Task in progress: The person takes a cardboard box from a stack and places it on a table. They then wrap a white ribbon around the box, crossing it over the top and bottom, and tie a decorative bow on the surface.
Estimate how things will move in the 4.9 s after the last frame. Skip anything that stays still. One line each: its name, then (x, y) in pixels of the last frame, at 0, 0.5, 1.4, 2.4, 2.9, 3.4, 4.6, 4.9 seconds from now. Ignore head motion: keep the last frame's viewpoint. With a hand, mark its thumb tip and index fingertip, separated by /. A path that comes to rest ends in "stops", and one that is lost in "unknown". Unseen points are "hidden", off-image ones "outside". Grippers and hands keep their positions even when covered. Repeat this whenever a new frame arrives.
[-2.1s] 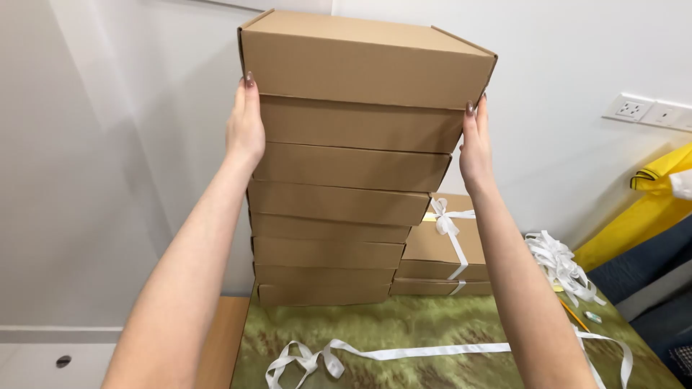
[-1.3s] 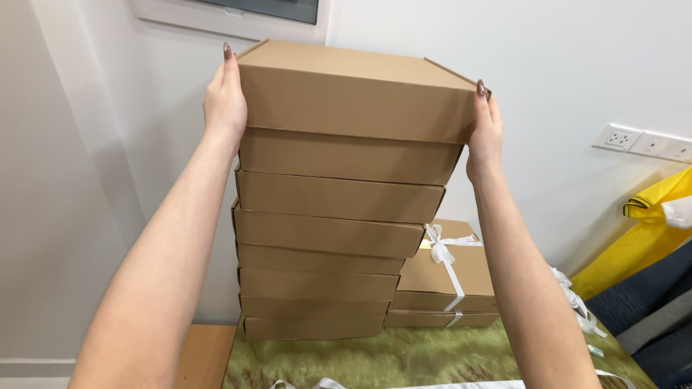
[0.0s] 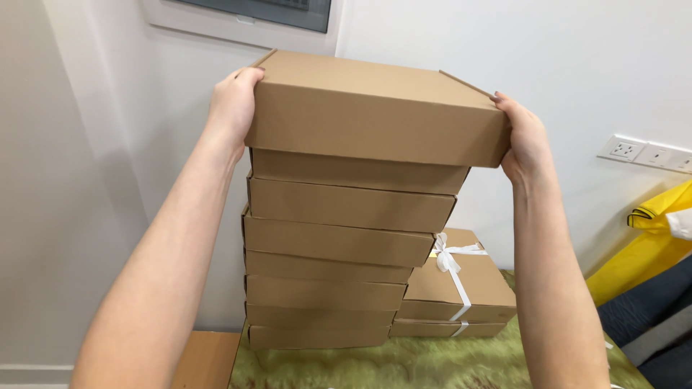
brown cardboard box: (376, 110) (381, 116) (387, 124) (425, 281) outside outside outside outside
left hand: (258, 79)/(253, 91) (246, 84)/(235, 102) (258, 89)/(269, 96) (236, 335)/(212, 237) outside outside outside/(450, 378) (448, 385)/(421, 373)
right hand: (500, 104)/(493, 94) (524, 109)/(512, 99) (516, 119)/(500, 118) (590, 332)/(600, 265) outside/(609, 388) outside outside/(599, 372) outside/(553, 372)

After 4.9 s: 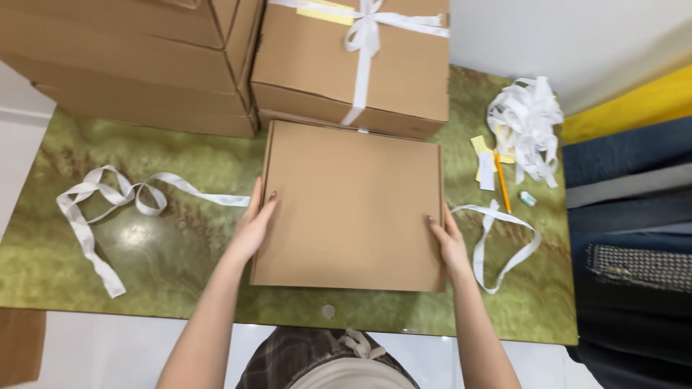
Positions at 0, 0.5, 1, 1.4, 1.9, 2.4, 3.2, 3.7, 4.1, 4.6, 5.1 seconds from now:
long white ribbon: (225, 200) (231, 200) (227, 199) (221, 196) (317, 172) (380, 187) (386, 201) (399, 195) (402, 196) (436, 194) (445, 201)
left hand: (274, 192)/(260, 174) (205, 201)/(195, 183) (202, 196)/(202, 199) (209, 193)/(220, 187) (277, 180)/(291, 164) (341, 178)/(337, 166) (388, 203)/(374, 198) (388, 196)/(377, 202) (387, 199)/(381, 201) (426, 203)/(423, 172) (440, 150)/(444, 147)
right hand: (428, 219)/(441, 199) (422, 178)/(425, 166) (263, 193)/(250, 168) (226, 223)/(230, 198) (376, 132)/(353, 143) (563, 168)/(532, 167) (562, 182)/(596, 161) (451, 211)/(452, 218) (488, 213)/(486, 208) (620, 190)/(613, 181) (485, 140)/(461, 125)

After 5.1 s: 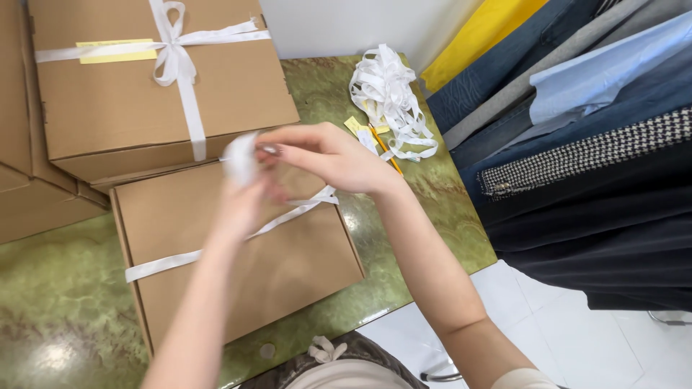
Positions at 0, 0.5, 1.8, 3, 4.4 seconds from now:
long white ribbon: (290, 214) (216, 235) (237, 233) (243, 234) (259, 214)
left hand: (275, 163)/(281, 157) outside/(6, 278) (218, 262)/(208, 254) (177, 257)/(170, 255) (158, 213)/(150, 217)
right hand: (277, 152)/(252, 144) (282, 225)/(275, 208) (315, 203)/(316, 198) (328, 216)/(322, 206) (328, 226)/(328, 228)

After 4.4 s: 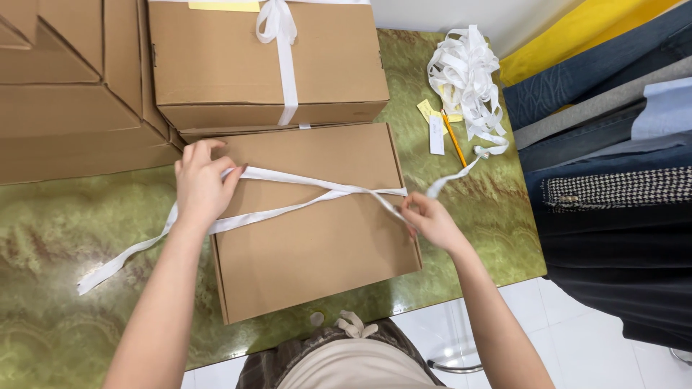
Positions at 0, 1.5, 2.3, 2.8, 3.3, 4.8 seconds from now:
brown cardboard box: (311, 218) (314, 220) (380, 240) (391, 239) (401, 249) (379, 250)
long white ribbon: (335, 189) (341, 187) (383, 206) (403, 204) (397, 226) (370, 233)
left hand: (239, 172)/(232, 175) (233, 160)/(226, 170) (288, 263)/(281, 270) (311, 260)/(306, 268) (341, 309)/(337, 316) (280, 250)/(267, 257)
right hand: (400, 213)/(400, 215) (394, 257)/(384, 291) (461, 223)/(458, 247) (465, 224)/(462, 251) (458, 202)/(457, 218) (472, 184)/(473, 182)

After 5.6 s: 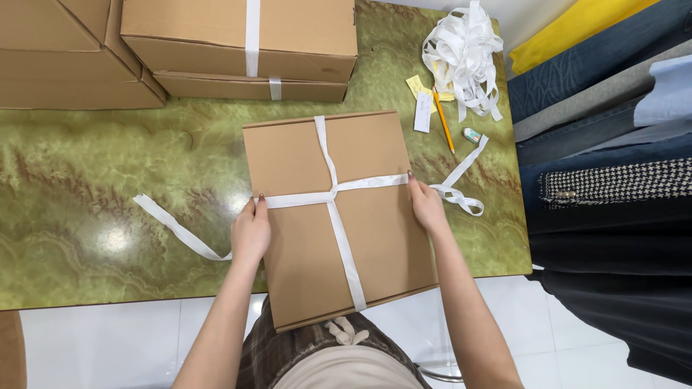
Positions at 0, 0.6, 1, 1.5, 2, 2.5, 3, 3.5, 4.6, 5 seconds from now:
brown cardboard box: (338, 216) (339, 215) (350, 198) (365, 145) (341, 230) (336, 235) (332, 212) stops
long white ribbon: (332, 193) (334, 192) (350, 186) (388, 148) (353, 227) (338, 233) (333, 212) (330, 213) (312, 224) (324, 258)
left hand: (264, 195)/(256, 200) (266, 166)/(258, 192) (261, 148)/(263, 166) (176, 175)/(208, 132) (193, 222)/(209, 182) (207, 219)/(206, 187) (240, 223)/(236, 198) (229, 213)/(232, 197) (225, 150)/(241, 122) (332, 174)/(363, 158)
right hand: (408, 176)/(405, 184) (403, 153)/(407, 174) (436, 139)/(431, 162) (503, 153)/(466, 134) (463, 186)/(442, 166) (446, 219)/(438, 196) (421, 214)/(427, 197) (435, 194)/(437, 178) (357, 124)/(358, 99) (286, 202)/(286, 201)

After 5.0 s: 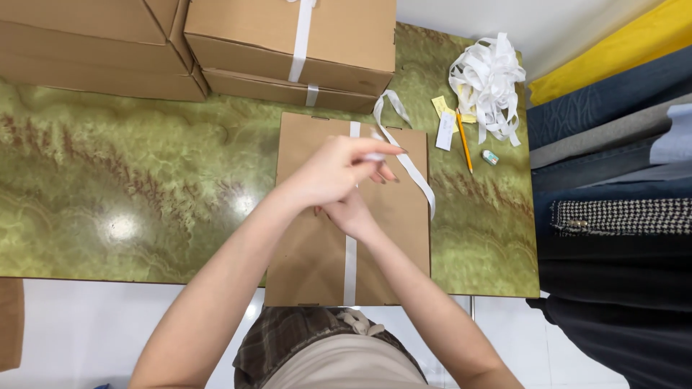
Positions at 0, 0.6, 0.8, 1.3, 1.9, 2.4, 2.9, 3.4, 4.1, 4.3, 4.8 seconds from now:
long white ribbon: (351, 246) (353, 204) (352, 206) (353, 215) (349, 218) (349, 215) (353, 212) (355, 218) (360, 225) (359, 226) (361, 218)
left hand: (374, 165)/(405, 153) (334, 206)/(336, 216) (324, 211)/(324, 218) (330, 217)/(332, 188) (339, 225)/(337, 234) (315, 223)/(315, 232) (321, 225)/(318, 234) (349, 225)/(347, 235) (368, 215)/(363, 224) (364, 221)/(363, 231) (343, 219)/(349, 214)
right hand: (316, 193)/(315, 193) (393, 180)/(373, 187) (409, 184)/(389, 196) (364, 196)/(362, 221) (348, 207)/(351, 227) (351, 230)/(363, 225) (351, 233)/(357, 235) (351, 235)/(354, 237) (369, 222)/(369, 229) (372, 225)/(372, 230) (443, 224)/(443, 229)

